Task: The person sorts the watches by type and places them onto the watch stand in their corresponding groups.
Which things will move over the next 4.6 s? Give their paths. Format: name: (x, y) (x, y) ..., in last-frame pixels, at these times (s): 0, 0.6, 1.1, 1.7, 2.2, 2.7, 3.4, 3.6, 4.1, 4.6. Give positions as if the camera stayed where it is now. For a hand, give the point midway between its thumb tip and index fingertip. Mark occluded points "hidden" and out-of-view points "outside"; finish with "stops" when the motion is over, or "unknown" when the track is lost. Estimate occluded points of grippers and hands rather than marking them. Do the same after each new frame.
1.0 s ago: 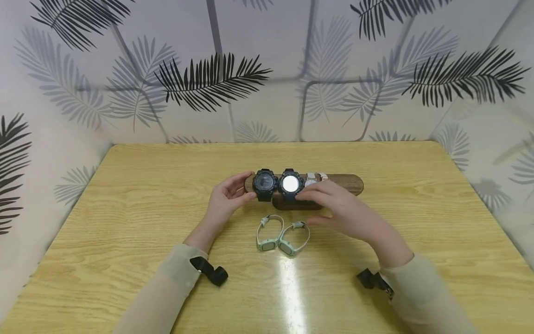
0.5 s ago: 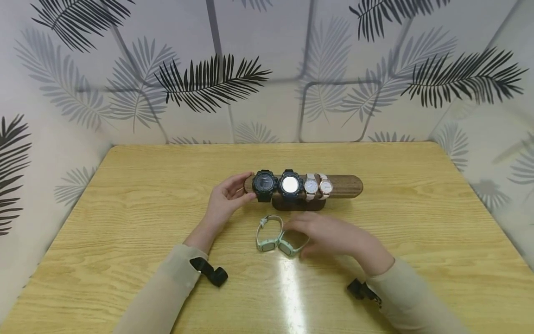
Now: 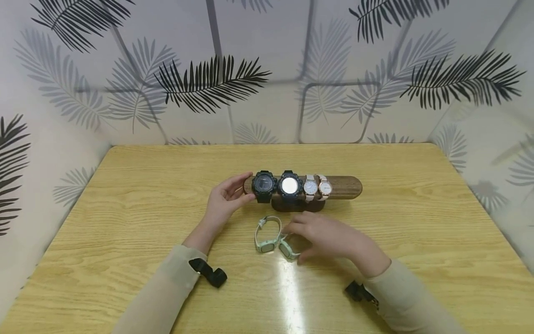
mint green digital watch: (289, 247) (301, 226) (346, 183) (354, 183) (355, 185) (359, 185) (349, 188) (344, 188) stops
right hand: (289, 243) (303, 222) (341, 185) (348, 184) (348, 185) (348, 185) (339, 185) (335, 185) stops

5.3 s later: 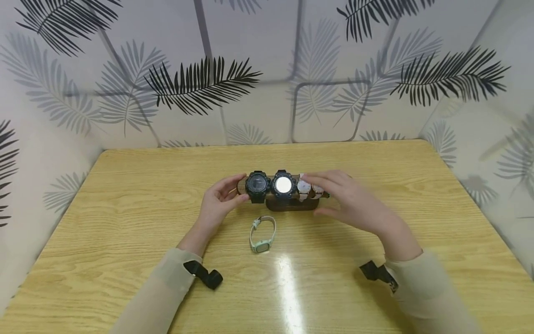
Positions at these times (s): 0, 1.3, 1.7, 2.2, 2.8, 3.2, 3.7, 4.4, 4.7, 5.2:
mint green digital watch: (262, 237) (266, 245) (270, 247) (274, 247) (302, 212) (346, 180) (353, 181) (354, 183) (352, 184) (350, 185)
right hand: (307, 196) (267, 242) (272, 243) (274, 242) (300, 212) (338, 182) (345, 181) (340, 182) stops

